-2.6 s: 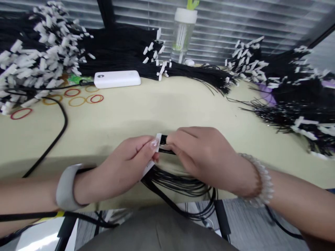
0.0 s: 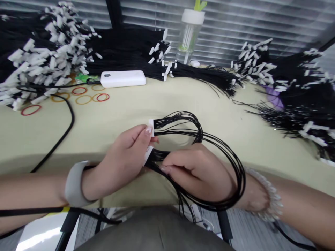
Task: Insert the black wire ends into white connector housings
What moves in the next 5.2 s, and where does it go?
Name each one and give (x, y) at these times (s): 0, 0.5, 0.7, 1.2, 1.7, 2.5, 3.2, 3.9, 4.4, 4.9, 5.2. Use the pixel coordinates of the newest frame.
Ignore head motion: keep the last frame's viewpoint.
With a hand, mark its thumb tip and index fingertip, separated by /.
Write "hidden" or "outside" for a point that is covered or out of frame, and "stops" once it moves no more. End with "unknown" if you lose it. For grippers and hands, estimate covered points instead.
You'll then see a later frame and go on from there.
black wire harness with white connectors: (181, 148) (182, 163) (183, 166) (183, 171) (182, 173) (183, 178) (184, 164) (183, 149) stops
left hand: (153, 128)/(153, 145) (154, 131)/(155, 149) (156, 133)/(154, 150) (158, 136)/(157, 153) (158, 137)/(156, 154) (163, 143)/(158, 160) (155, 130)/(153, 149) stops
right hand: (166, 168)/(173, 178) (221, 125)/(219, 127) (269, 70)/(264, 52) (188, 135)/(183, 140) (184, 142)/(185, 148) (180, 145)/(179, 152) (201, 146)/(223, 133) (169, 170)/(177, 184) (166, 171)/(178, 184) (171, 173)/(176, 180) (169, 176)/(174, 186)

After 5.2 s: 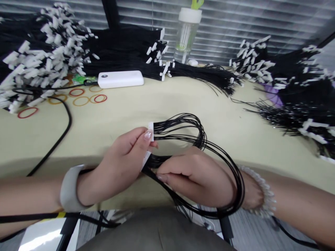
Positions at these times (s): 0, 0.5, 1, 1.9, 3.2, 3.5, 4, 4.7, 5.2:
black wire harness with white connectors: (181, 150) (180, 150) (180, 150) (180, 163) (181, 177) (180, 180) (177, 181) (176, 180) (179, 170)
left hand: (152, 132)/(150, 150) (152, 133)/(151, 150) (153, 133)/(152, 150) (151, 130)/(149, 148) (156, 138)/(153, 157) (156, 139)/(153, 160) (159, 140)/(155, 161) (161, 143)/(158, 162) (155, 134)/(153, 154)
right hand: (167, 177)/(172, 187) (169, 176)/(170, 179) (171, 176)/(173, 179) (222, 126)/(220, 131) (182, 144)/(182, 147) (181, 148)/(181, 152) (183, 158)/(185, 161) (177, 156)/(177, 157) (186, 142)/(196, 135)

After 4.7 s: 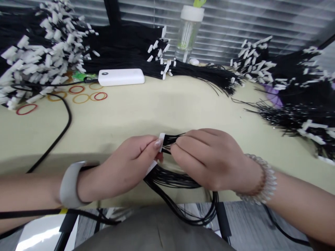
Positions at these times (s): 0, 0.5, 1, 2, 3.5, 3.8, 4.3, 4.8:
black wire harness with white connectors: (177, 179) (180, 169) (184, 147) (185, 146) (182, 166) (180, 169) stops
left hand: (163, 141)/(159, 160) (156, 132)/(154, 152) (155, 130)/(153, 150) (159, 134)/(154, 151) stops
right hand: (179, 155)/(178, 156) (187, 141)/(197, 134) (172, 181)/(186, 192) (166, 175)/(170, 181) (208, 117)/(207, 108) (186, 138)/(187, 142) stops

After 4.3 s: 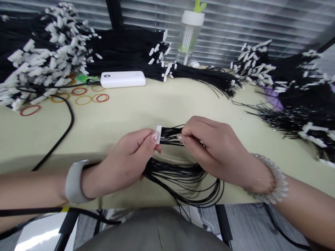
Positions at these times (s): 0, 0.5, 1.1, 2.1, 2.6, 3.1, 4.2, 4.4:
black wire harness with white connectors: (181, 170) (181, 170) (180, 173) (179, 168) (179, 159) (176, 157) (180, 169) (180, 172)
left hand: (158, 135)/(155, 153) (157, 135)/(155, 151) (160, 138)/(157, 155) (156, 133)/(154, 151) (154, 126)/(152, 143) (155, 128)/(154, 145) (156, 131)/(153, 149) (156, 132)/(153, 151)
right hand: (185, 139)/(186, 144) (184, 140)/(186, 145) (178, 144)/(176, 147) (187, 150)/(195, 137) (189, 180)/(208, 187) (180, 187)/(187, 193) (192, 136)/(190, 139) (188, 141)/(186, 144)

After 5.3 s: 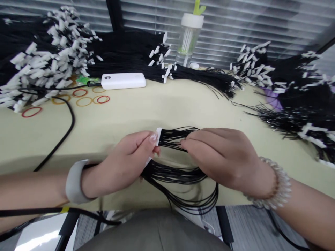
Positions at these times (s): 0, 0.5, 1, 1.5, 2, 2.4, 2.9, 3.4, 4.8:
black wire harness with white connectors: (178, 174) (180, 180) (181, 180) (180, 184) (182, 182) (182, 181) (182, 181) (179, 177) (177, 178)
left hand: (157, 137)/(154, 156) (160, 139)/(155, 159) (161, 141)/(155, 160) (162, 141)/(155, 161) (162, 142)/(156, 160) (163, 143)/(157, 159) (162, 144)/(157, 161) (158, 136)/(152, 155) (160, 138)/(154, 157)
right hand: (193, 150)/(190, 153) (197, 148)/(191, 152) (196, 152)/(191, 157) (196, 161)/(188, 163) (192, 155)/(192, 161) (192, 154)/(190, 160) (189, 149)/(187, 153) (182, 147)/(180, 151) (181, 157)/(179, 155)

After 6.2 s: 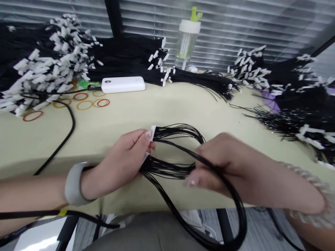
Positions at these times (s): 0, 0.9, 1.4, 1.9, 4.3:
black wire harness with white connectors: (178, 169) (178, 169) (182, 173) (179, 173) (146, 22)
left hand: (154, 131)/(149, 152) (154, 133)/(151, 152) (157, 138)/(153, 156) (155, 137)/(153, 155) unknown
right hand: (189, 182)/(208, 185) (194, 188)/(203, 189) (261, 76)/(261, 54) (184, 144)/(188, 150) outside

